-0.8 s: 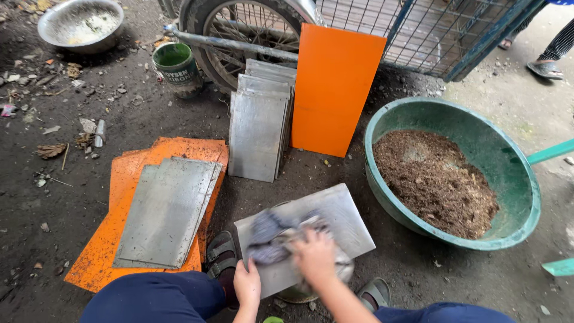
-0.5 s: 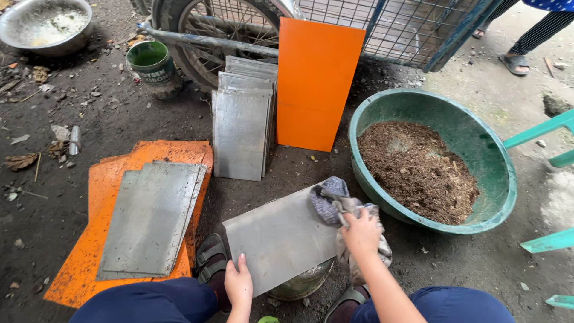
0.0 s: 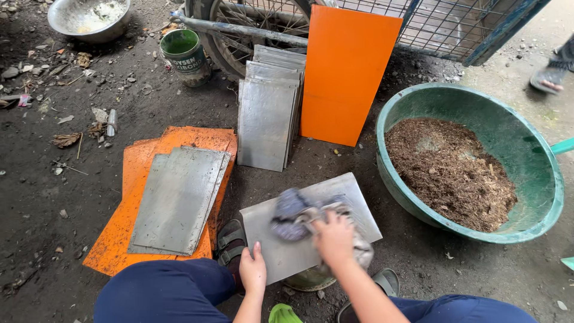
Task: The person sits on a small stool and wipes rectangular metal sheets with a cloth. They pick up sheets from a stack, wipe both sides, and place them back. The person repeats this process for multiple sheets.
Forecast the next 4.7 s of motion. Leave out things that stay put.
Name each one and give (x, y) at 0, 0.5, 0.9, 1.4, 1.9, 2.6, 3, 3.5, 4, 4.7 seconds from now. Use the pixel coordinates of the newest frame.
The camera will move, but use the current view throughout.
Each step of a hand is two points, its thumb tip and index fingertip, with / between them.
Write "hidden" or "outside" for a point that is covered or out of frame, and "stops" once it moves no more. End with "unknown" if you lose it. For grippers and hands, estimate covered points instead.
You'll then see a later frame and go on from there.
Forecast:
rectangular silver metal sheet: (309, 229) (306, 228) (307, 227) (307, 226) (310, 223) (309, 221) (319, 219) (310, 221) stops
gray and purple wiping cloth: (318, 224) (338, 215) (321, 219) (362, 201) (369, 206) (340, 209) (312, 224) (359, 187) (328, 203) (357, 188)
left hand: (257, 236)/(253, 246) (260, 235)/(258, 246) (257, 239)/(253, 249) (259, 235)/(255, 245) (260, 235)/(255, 242) (261, 238)/(254, 243) (267, 242)/(265, 249) (265, 242)/(255, 243) (264, 238)/(259, 248) (266, 239)/(260, 251)
right hand: (320, 237)/(317, 222) (328, 232)/(330, 217) (325, 232)/(322, 214) (360, 214)/(361, 195) (367, 219)/(371, 205) (336, 218)/(337, 203) (304, 246)/(302, 225) (356, 186)/(359, 170) (327, 210)/(328, 196) (352, 196)/(357, 182)

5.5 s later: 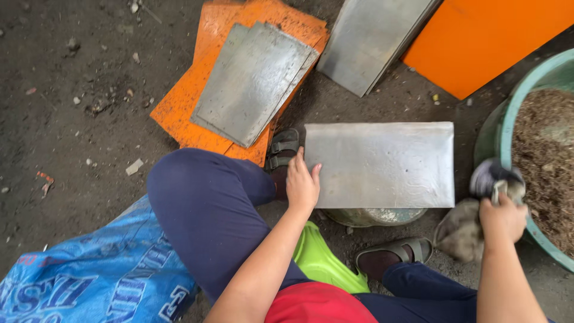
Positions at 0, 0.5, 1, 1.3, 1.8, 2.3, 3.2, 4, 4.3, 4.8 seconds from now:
rectangular silver metal sheet: (378, 165) (374, 158) (375, 105) (376, 157) (357, 184) (361, 187) (361, 182) (367, 184) (374, 180) (370, 175)
gray and purple wiping cloth: (484, 205) (482, 214) (512, 211) (512, 214) (443, 180) (438, 183) (441, 174) (373, 186) (504, 227) (371, 158)
left hand: (323, 164)/(302, 149) (319, 192)/(340, 171) (320, 122)/(321, 94) (333, 144)/(335, 129) (319, 170)/(305, 168) (318, 174)/(307, 173) (315, 168)/(312, 165) (310, 169)/(305, 166) (321, 159)/(314, 157) (316, 163)/(308, 161)
right hand: (484, 196)/(498, 188) (496, 206)/(507, 199) (520, 207)/(538, 199) (522, 212)/(540, 203) (425, 197)/(434, 179) (430, 186)/(438, 180) (439, 169)/(444, 167) (367, 204)/(371, 192) (503, 222)/(518, 215) (353, 163)/(352, 156)

